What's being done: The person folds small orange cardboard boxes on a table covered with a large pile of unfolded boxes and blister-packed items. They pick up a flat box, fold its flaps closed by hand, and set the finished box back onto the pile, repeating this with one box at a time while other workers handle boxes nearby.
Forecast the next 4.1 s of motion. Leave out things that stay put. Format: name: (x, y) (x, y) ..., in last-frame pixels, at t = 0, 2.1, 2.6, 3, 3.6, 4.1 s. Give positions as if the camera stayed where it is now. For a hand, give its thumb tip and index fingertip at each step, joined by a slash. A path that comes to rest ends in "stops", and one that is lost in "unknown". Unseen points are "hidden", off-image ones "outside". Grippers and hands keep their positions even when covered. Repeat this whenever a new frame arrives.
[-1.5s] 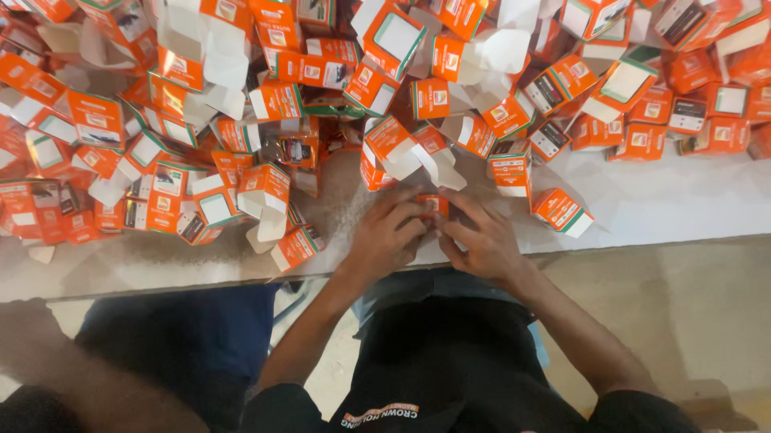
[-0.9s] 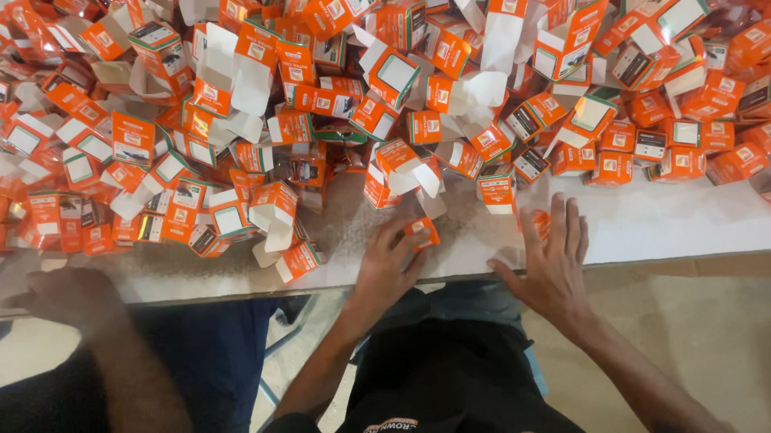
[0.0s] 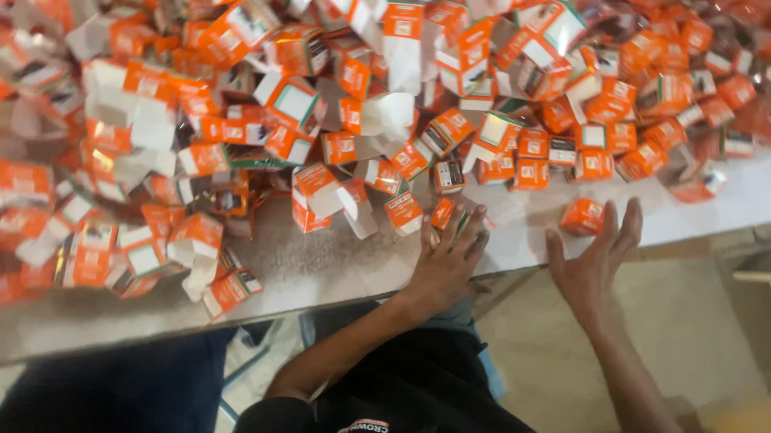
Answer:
small orange cardboard box: (583, 216) (583, 216) (583, 216) (521, 222) (514, 215) (514, 215)
small orange cardboard box: (447, 214) (434, 196) stops
small orange cardboard box: (231, 290) (231, 290) (242, 287) (353, 228) (370, 226) hidden
small orange cardboard box: (196, 241) (196, 241) (196, 241) (311, 223) (334, 222) (418, 217)
small orange cardboard box: hidden hidden hidden (287, 265) (305, 230) (392, 226)
small orange cardboard box: hidden hidden (593, 200) (593, 200) (569, 234) (441, 222)
left hand: (486, 291)/(485, 235) (291, 136)/(286, 98) (297, 291)/(195, 272) (393, 288)/(371, 246) (378, 273)/(307, 211) (401, 245)/(389, 193)
right hand: (545, 234)/(600, 205) (454, 204)/(457, 138) (544, 280)/(625, 217) (493, 266)/(538, 221) (539, 255)/(580, 220) (417, 256)/(433, 192)

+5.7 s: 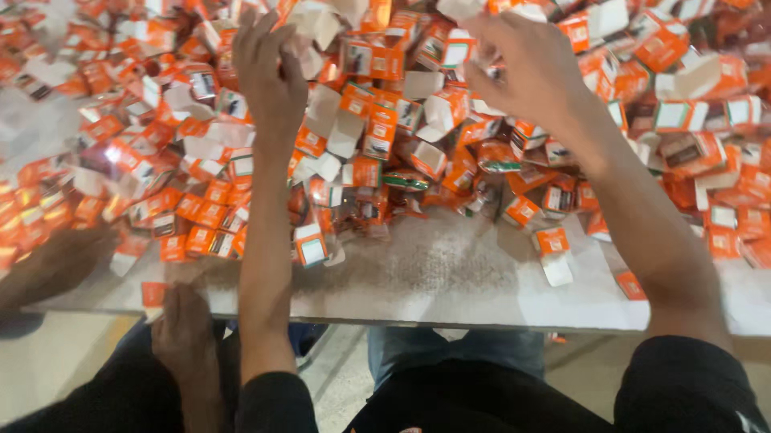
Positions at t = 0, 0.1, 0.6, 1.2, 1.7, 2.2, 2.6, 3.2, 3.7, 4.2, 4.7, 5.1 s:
small orange cardboard box: (552, 244) (552, 244) (592, 248) (532, 242) stops
small orange cardboard box: (293, 51) (316, 70) (377, 199) (430, 309) (466, 264) (472, 270) (475, 276) (465, 266) (459, 259) (474, 247) (477, 255) (475, 257)
orange plastic packet: hidden hidden hidden hidden (512, 274) (477, 267) (474, 274) (464, 267) hidden hidden hidden hidden
left hand: (292, 18)/outside (324, 91)/(328, 78) (411, 298)/(404, 284) (464, 330)/(430, 270) (476, 288)/(458, 246) (481, 296)/(471, 257) (471, 296)/(467, 256) (469, 295)/(463, 249) (456, 270)/(440, 245) (466, 275)/(476, 246) (471, 276)/(470, 256) (469, 285)/(477, 261)
right hand: (456, 65)/(458, 19) (519, 178)/(527, 141) (583, 281)/(612, 262) (486, 266)/(483, 219) (537, 269)/(543, 257) (490, 307)/(496, 268) (491, 294)/(485, 269) (463, 300)/(472, 256) (474, 297)/(489, 262) (476, 290)/(494, 257) (493, 285)/(514, 246) (492, 284)/(498, 255)

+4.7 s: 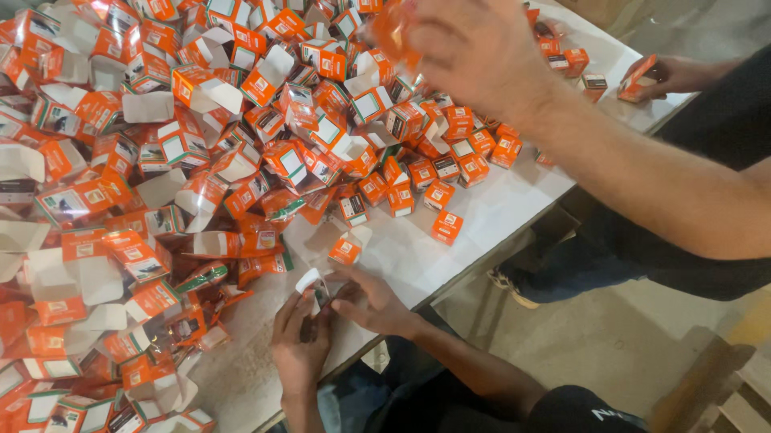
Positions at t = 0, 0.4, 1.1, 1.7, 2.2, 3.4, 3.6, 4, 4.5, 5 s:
small orange cardboard box: (447, 226) (447, 226) (447, 226) (447, 226) (447, 226) (474, 206) (484, 189) stops
small orange cardboard box: (346, 250) (346, 250) (346, 250) (346, 250) (346, 250) (351, 254) (310, 297) (318, 306) stops
small orange cardboard box: (314, 292) (311, 296) (318, 295) (319, 312) (316, 316) (437, 229) (422, 217) stops
orange plastic packet: hidden (392, 229) (392, 229) (392, 229) (392, 229) (392, 229) (386, 230) (357, 305) (326, 300) (329, 302)
left hand: (324, 312)/(310, 297) (324, 322)/(313, 298) (328, 319)/(319, 302) (332, 336)/(316, 323) (331, 344)/(313, 334) (357, 276)/(350, 257) (328, 308)/(313, 306) (339, 326)/(297, 295) (347, 329)/(301, 286) (345, 330)/(307, 292)
right hand: (335, 309)/(331, 265) (334, 309)/(319, 282) (334, 317)/(317, 301) (336, 320)/(323, 305) (332, 328)/(321, 316) (430, 253)/(430, 216) (387, 260)/(385, 225) (365, 316)/(361, 290) (334, 323)/(320, 302) (337, 327)/(323, 299)

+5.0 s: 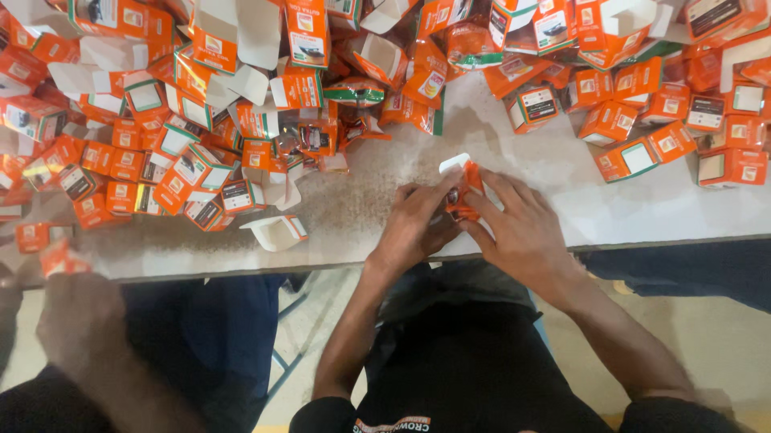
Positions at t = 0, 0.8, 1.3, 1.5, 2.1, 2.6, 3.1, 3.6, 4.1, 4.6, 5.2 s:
small orange cardboard box: (459, 196) (450, 174) (441, 176) (450, 178) (436, 180) (438, 181) (443, 186) (442, 193) (450, 185) (448, 203) (448, 194)
orange plastic packet: (465, 192) (458, 170) (453, 182) (451, 186) hidden hidden (443, 194) (443, 200) hidden hidden hidden
left hand: (461, 228)/(455, 171) (455, 213)/(450, 164) (445, 213)/(437, 159) (445, 216)/(434, 160) (443, 214)/(422, 154) (433, 210)/(416, 166) (425, 207)/(430, 175) (428, 214)/(421, 182) (445, 212)/(447, 190) (432, 210)/(426, 198) (443, 213)/(443, 203)
right hand: (464, 224)/(467, 189) (463, 213)/(453, 185) (453, 220)/(449, 192) (454, 214)/(454, 183) (446, 221)/(446, 193) (427, 231)/(439, 203) (444, 219)/(459, 179) (447, 222)/(465, 181) (450, 219)/(449, 192) (453, 227)/(463, 211) (459, 213)/(458, 197)

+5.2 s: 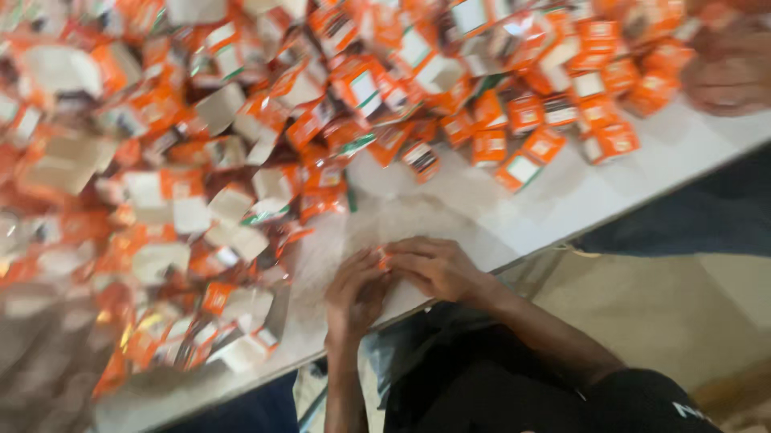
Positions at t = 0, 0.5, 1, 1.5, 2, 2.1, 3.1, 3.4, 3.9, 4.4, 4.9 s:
small orange cardboard box: (382, 259) (391, 251) (469, 165) stops
small orange cardboard box: hidden (277, 185) (276, 182) (347, 292) (378, 280) (389, 286) (393, 250) (386, 240) (396, 246) stops
orange plastic packet: hidden hidden hidden (379, 193) outside (515, 266) (426, 239) (401, 247) (409, 254) (400, 258) (401, 247)
left hand: (388, 276)/(380, 269) (383, 280)/(381, 260) (280, 216)/(273, 198) (355, 286)/(350, 289) (395, 281)/(385, 269) (406, 286)/(398, 272) (412, 271)/(379, 232) (420, 269)/(401, 233) (405, 266)/(385, 232) (409, 267)/(387, 236) (410, 272)/(386, 236)
right hand: (399, 271)/(389, 259) (404, 270)/(397, 257) (348, 247)/(328, 213) (383, 195)/(379, 175) outside (540, 276)/(500, 263) (427, 266)/(432, 232) (413, 272)/(402, 244) (421, 283)/(400, 257) (402, 272)/(403, 254) (399, 289)/(389, 251)

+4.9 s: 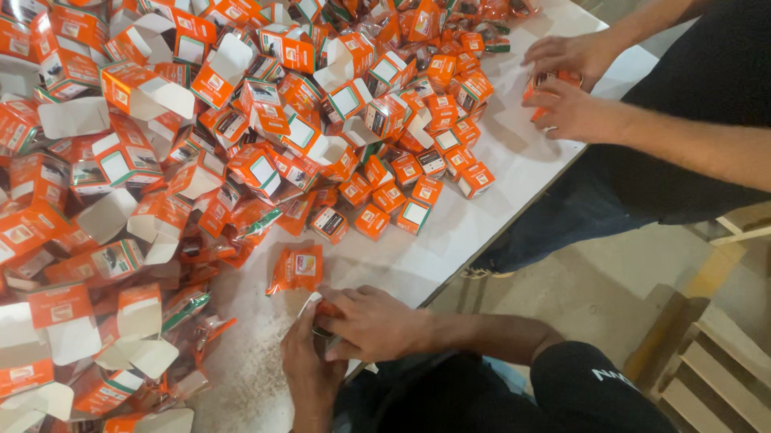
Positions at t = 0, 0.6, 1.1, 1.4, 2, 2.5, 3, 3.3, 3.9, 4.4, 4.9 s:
small orange cardboard box: (319, 315) (321, 341) (275, 328) (264, 330) (261, 327) (256, 327) (260, 330) (261, 332) (263, 325) (263, 320) (258, 314)
orange plastic packet: (326, 312) (324, 339) (282, 321) hidden hidden hidden hidden hidden hidden hidden hidden
left hand: (342, 335)/(310, 305) (327, 339)/(297, 329) (279, 328)/(251, 325) (252, 333)/(229, 332) (257, 337)/(245, 327) (273, 357)/(254, 327) (269, 345)/(250, 318) (272, 355)/(250, 328) (256, 338)/(226, 331) (265, 340)/(257, 332) (265, 330)/(256, 325)
right hand: (333, 354)/(316, 319) (761, 94)/(647, 188) (282, 336)/(264, 314) (285, 346)/(260, 322) (282, 344)/(277, 324) (284, 347)/(257, 324) (287, 346)/(256, 323) (288, 346)/(262, 325) (282, 332)/(274, 319) (280, 324)/(256, 313) (277, 323)/(263, 317)

